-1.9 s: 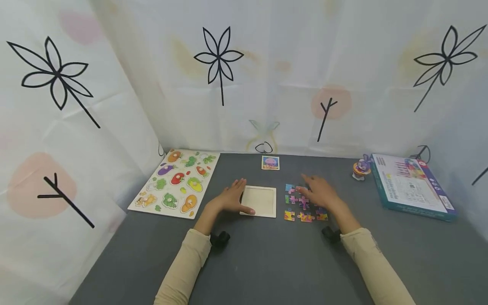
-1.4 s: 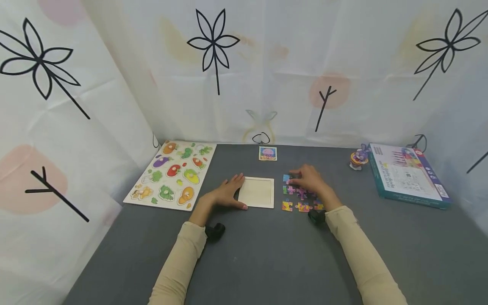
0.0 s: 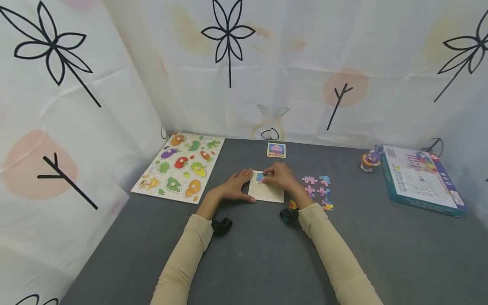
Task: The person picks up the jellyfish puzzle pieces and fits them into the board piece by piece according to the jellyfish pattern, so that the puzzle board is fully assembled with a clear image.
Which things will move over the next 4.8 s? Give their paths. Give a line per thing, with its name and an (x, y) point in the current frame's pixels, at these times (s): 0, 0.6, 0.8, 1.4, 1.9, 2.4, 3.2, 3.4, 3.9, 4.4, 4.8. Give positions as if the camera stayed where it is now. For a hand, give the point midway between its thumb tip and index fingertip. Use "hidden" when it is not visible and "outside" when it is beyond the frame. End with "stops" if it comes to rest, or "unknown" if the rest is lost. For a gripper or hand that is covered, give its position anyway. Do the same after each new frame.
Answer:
pink jellyfish-head edge puzzle piece: (310, 180) (310, 180) (310, 180) (310, 180) (310, 180) (309, 179) (306, 171) (296, 167) (268, 177) stops
right hand: (262, 178) (258, 176) (259, 175) (287, 168) (313, 176) (313, 180) (309, 172) (299, 169) (272, 176) (268, 177) (266, 178)

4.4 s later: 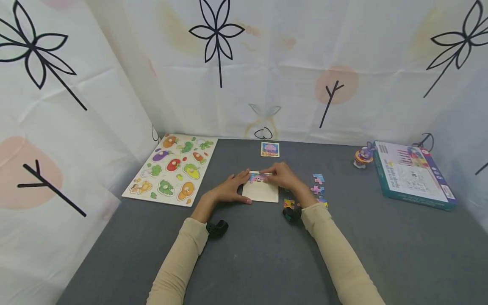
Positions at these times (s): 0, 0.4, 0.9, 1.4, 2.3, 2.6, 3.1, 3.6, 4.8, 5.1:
blue corner puzzle piece with pink patch: (319, 178) (319, 178) (319, 178) (319, 178) (319, 178) (319, 177) (319, 177) (308, 171) (273, 178) (272, 178)
right hand: (261, 176) (260, 178) (260, 177) (284, 170) (322, 176) (322, 177) (322, 177) (310, 171) (271, 178) (269, 180)

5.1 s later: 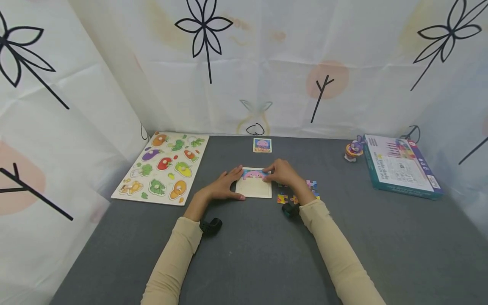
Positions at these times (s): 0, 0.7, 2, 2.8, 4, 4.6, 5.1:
green and pink edge puzzle piece: (284, 182) (284, 182) (284, 182) (282, 181) (245, 180) stops
right hand: (262, 176) (263, 177) (285, 184) (284, 182) (244, 181) (242, 181) (258, 175)

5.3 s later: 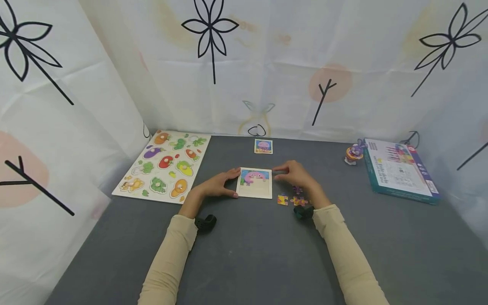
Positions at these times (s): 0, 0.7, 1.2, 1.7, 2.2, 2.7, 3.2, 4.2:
pink cross-shaped puzzle piece: (297, 185) (297, 185) (297, 185) (296, 184) (291, 179) (264, 179) (256, 180) (254, 180)
right hand: (273, 175) (301, 185) (300, 187) (300, 185) (295, 180) (266, 179) (257, 181) (256, 181)

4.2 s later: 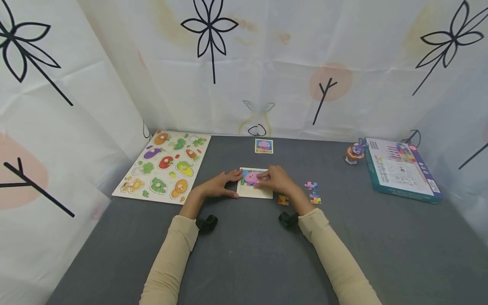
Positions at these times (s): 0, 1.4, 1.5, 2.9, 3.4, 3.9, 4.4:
pink and blue edge puzzle piece: (311, 186) (311, 184) (311, 185) (265, 181) stops
right hand: (256, 181) (315, 186) (315, 186) (266, 183) (264, 181) (263, 181) (266, 183)

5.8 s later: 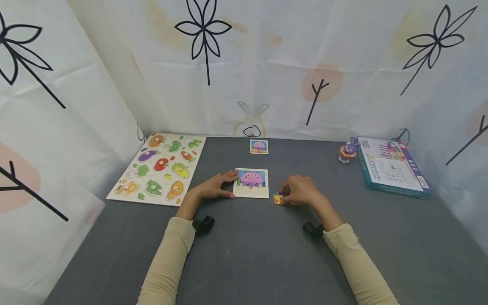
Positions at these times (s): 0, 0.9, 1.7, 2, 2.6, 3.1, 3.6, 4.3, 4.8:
yellow and orange corner puzzle piece: (278, 199) (278, 198) (248, 191) (241, 191) stops
right hand: (280, 200) (280, 200) (251, 191) (244, 192) (239, 189) (240, 188) (265, 185) (293, 198) (296, 199)

